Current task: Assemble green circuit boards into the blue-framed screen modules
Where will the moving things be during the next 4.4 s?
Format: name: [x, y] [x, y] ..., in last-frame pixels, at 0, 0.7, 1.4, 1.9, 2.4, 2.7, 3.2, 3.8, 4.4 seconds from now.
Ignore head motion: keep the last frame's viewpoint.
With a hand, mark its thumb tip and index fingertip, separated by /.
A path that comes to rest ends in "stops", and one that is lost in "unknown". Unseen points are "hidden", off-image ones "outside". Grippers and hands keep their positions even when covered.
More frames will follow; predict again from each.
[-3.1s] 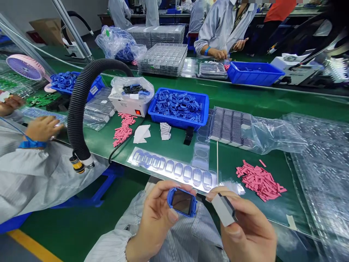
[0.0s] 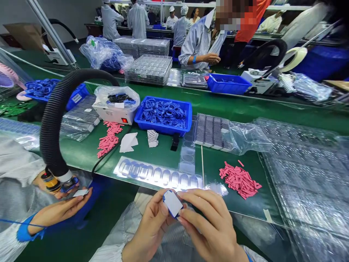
blue-framed screen module: [173, 204] [170, 202] [177, 205] [177, 207] [177, 207] [176, 207] [178, 205] [179, 203] [180, 213]
white backlight plate: [173, 203] [169, 200] [176, 204] [177, 206] [177, 206] [176, 205] [178, 203] [178, 202] [180, 213]
pink connector strip: [240, 163] [242, 159] [191, 208] [192, 208] [190, 210] [187, 213] [187, 214] [189, 207] [194, 217]
left hand: [167, 203]/[173, 192] [164, 197]/[170, 189] [170, 203]/[177, 190] [170, 204]/[178, 191] [170, 205]/[178, 192] [170, 204]/[177, 192] [173, 205]/[177, 190] [175, 208]/[176, 189] [175, 221]/[173, 198]
right hand: [189, 214]/[181, 214] [240, 155]/[241, 160] [207, 204]/[192, 207] [210, 207]/[194, 210] [206, 206]/[190, 209] [211, 226]/[189, 215] [201, 237]/[187, 223] [199, 234]/[186, 219] [190, 228]/[190, 201]

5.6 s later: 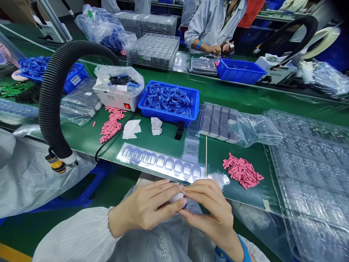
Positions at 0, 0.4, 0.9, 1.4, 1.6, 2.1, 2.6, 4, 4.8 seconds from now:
blue-framed screen module: [178, 199] [169, 187] [158, 193] [153, 186] [157, 185] [130, 175] [172, 186] [189, 160] [81, 205]
clear film strip with blue lens covers: [140, 156] [140, 156] [140, 156] [140, 156] [142, 155] [159, 172] [180, 169] [190, 169] [191, 153]
blue-rimmed clear lens cover: hidden hidden hidden hidden hidden hidden hidden [191, 173] [109, 177]
left hand: [172, 209]/[191, 203] [165, 179]/[176, 182] [155, 186]/[163, 187] [149, 180]/[156, 177] [153, 180]/[159, 176] [127, 172]/[133, 167] [172, 189]/[174, 185] [189, 154]/[192, 153] [80, 203]/[79, 194]
right hand: [180, 206]/[182, 195] [199, 193]/[194, 183] [185, 184]/[183, 171] [179, 176]/[173, 165] [178, 178]/[172, 169] [203, 170]/[195, 168] [201, 143]/[193, 147] [197, 176]/[194, 166] [112, 176]/[105, 177]

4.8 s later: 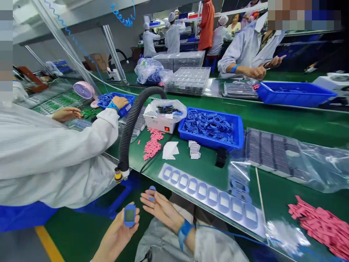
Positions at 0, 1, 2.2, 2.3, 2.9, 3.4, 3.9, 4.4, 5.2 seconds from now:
blue-framed screen module: [130, 215] [112, 207] [145, 198] [153, 200] [227, 221] [230, 217] [232, 220] [235, 226] [246, 236]
blue-rimmed clear lens cover: [152, 194] [124, 187] [165, 201] [176, 201] [272, 238] [242, 224] [240, 225] [241, 230] [244, 231]
left hand: [129, 213]/[129, 203] [111, 206]/[112, 198] [143, 196]/[147, 191] [151, 197]/[155, 193] [216, 211]/[230, 211] [226, 218]/[230, 207] [232, 231]/[233, 214] [235, 240]/[236, 220] [234, 239]/[250, 232]
right hand: [155, 192]/[148, 192] [128, 181]/[122, 185] [166, 201]/[161, 199] [179, 202]/[171, 198] [287, 239]/[252, 228] [244, 237]/[246, 210] [240, 238]/[242, 209] [240, 242]/[245, 214] [247, 235]/[242, 224]

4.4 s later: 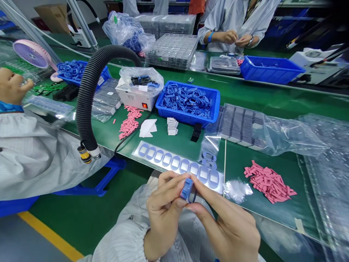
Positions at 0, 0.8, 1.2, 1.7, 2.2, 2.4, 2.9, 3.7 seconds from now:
blue-framed screen module: [187, 189] [196, 196] [190, 192] [197, 190] [196, 195] [198, 194] [196, 184] [200, 196]
blue-rimmed clear lens cover: [191, 191] [196, 192] [190, 189] [197, 186] [196, 192] [198, 191] [196, 186] hidden
left hand: [185, 200]/[188, 184] [186, 199]/[198, 192] [189, 192]/[194, 189] [185, 188]/[196, 188] [189, 196]/[195, 194] [192, 197]/[192, 194] [192, 188]/[192, 186] [195, 199]/[195, 189]
right hand: [191, 201]/[195, 177] [199, 195]/[195, 186] [201, 193]/[193, 191] [197, 192]/[205, 182] [207, 196]/[203, 195] [206, 197]/[202, 192] [200, 189]/[198, 180] [206, 200]/[207, 181]

